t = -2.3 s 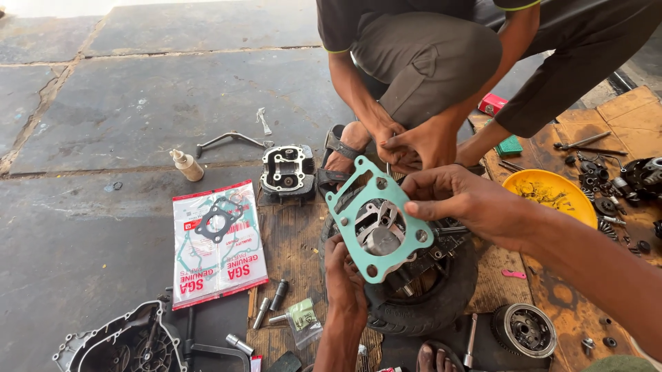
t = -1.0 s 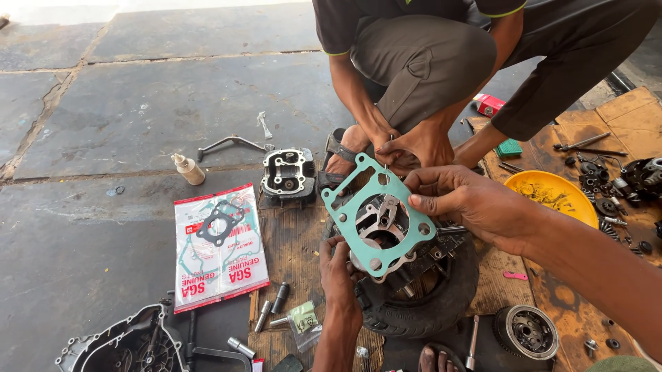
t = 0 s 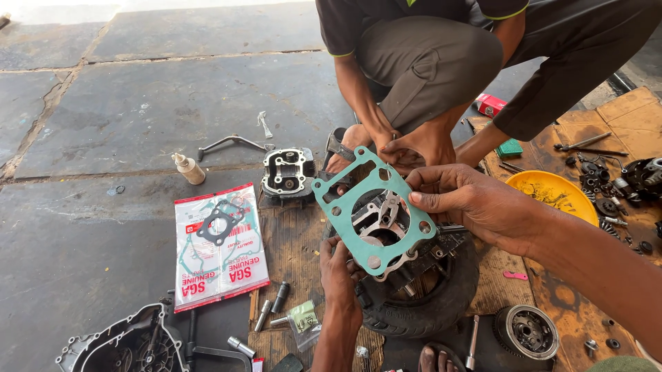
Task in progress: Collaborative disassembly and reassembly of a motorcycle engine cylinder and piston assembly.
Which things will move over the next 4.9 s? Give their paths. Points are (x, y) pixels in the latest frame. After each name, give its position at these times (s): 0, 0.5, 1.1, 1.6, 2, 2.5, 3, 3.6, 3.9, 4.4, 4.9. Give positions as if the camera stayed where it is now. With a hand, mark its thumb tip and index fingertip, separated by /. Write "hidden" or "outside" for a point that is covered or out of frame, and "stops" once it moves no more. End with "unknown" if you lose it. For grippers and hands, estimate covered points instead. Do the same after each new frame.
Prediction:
teal cylinder base gasket: (373, 212) (374, 212) (374, 212) (375, 211) (374, 210) (376, 207) (377, 220) (381, 221) (379, 224) (378, 237) (375, 242)
left hand: (346, 240)/(349, 241) (346, 240)/(350, 241) (345, 240)/(349, 241) (345, 240)/(348, 242) (344, 240)/(347, 242) (345, 239)/(349, 240) (344, 239)/(351, 241) (345, 239)/(352, 239) (346, 243)/(353, 237) (342, 242)/(351, 231) (368, 250)/(342, 233)
right hand: (412, 195)/(399, 196) (410, 197)/(400, 201) (412, 196)/(400, 200) (413, 195)/(399, 200) (413, 196)/(397, 199) (415, 191)/(402, 197) (412, 202)/(403, 210) (410, 206)/(406, 215) (407, 214)/(405, 220) (400, 227)/(403, 233) (397, 219)/(396, 205)

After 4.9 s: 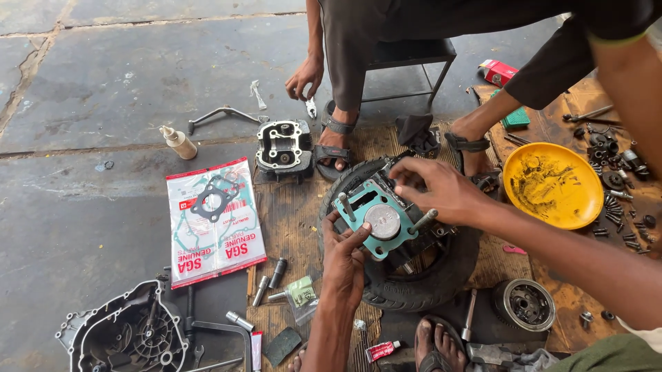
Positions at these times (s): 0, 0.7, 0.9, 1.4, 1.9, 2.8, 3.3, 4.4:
silver piston: (382, 221) (384, 218) (384, 217) (382, 222) (381, 217) (365, 256) (364, 251) (361, 245)
left hand: (369, 226)/(342, 209) (368, 226)/(348, 210) (362, 227)/(345, 214) (365, 243)/(333, 214) (359, 234)/(339, 210) (342, 255)/(337, 243) (349, 244)/(338, 237) (347, 227)/(329, 220)
right hand: (399, 195)/(398, 180) (388, 245)/(365, 216) (392, 241)/(360, 209) (397, 242)/(353, 200) (392, 238)/(348, 193) (390, 215)/(389, 180) (389, 216)/(391, 188) (407, 181)/(386, 184)

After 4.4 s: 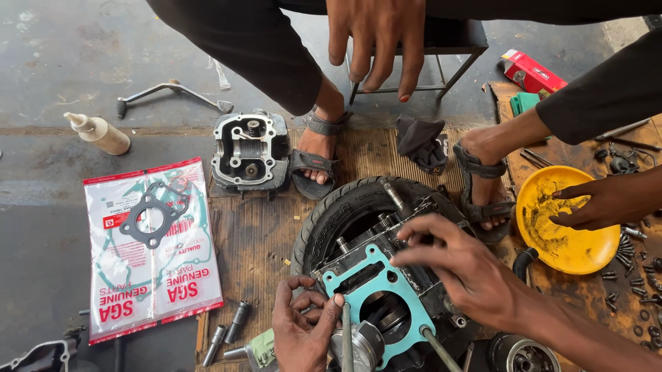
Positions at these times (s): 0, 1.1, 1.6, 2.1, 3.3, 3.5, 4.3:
silver piston: (357, 347) (352, 354) (340, 344) stops
left hand: (337, 295)/(312, 277) (334, 293)/(314, 284) (157, 314)/(156, 315) outside outside outside outside
right hand: (427, 259)/(397, 258) (463, 291)/(416, 263) unknown

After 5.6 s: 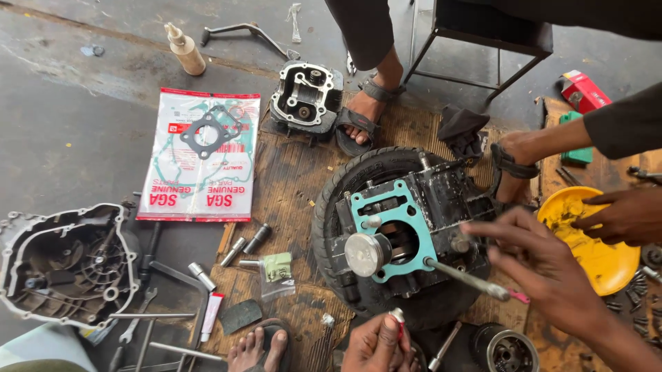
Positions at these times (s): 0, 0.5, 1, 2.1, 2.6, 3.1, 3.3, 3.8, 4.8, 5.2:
left hand: (390, 313)/(402, 348) (395, 317)/(407, 345) (394, 315)/(405, 344) (392, 313)/(403, 341) (392, 313)/(403, 341) (392, 314)/(403, 342) (392, 314)/(403, 341) (391, 313)/(402, 342) (399, 316)/(410, 338) (411, 324)/(418, 348)
right hand: (486, 263)/(465, 241) (469, 222)/(418, 195) (473, 231)/(417, 189) (469, 225)/(420, 191) (476, 217)/(424, 190) (469, 216)/(413, 183) (466, 217)/(411, 183) (458, 213)/(409, 178) (463, 189)/(438, 147) (514, 313)/(506, 274)

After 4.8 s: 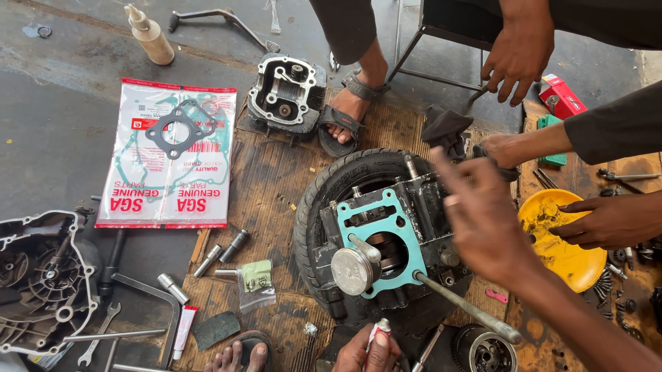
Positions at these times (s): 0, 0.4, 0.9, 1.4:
squeezed red sealant tube: (376, 336) (385, 351) (397, 370) outside
small white tube cap: hidden (500, 348) (419, 351) outside
left hand: (382, 330)/(393, 351) (397, 343)/(403, 366) (406, 369)/outside outside
right hand: (454, 204)/(430, 158) (504, 336)/(495, 293) (432, 352)/(424, 303) outside/(439, 339)

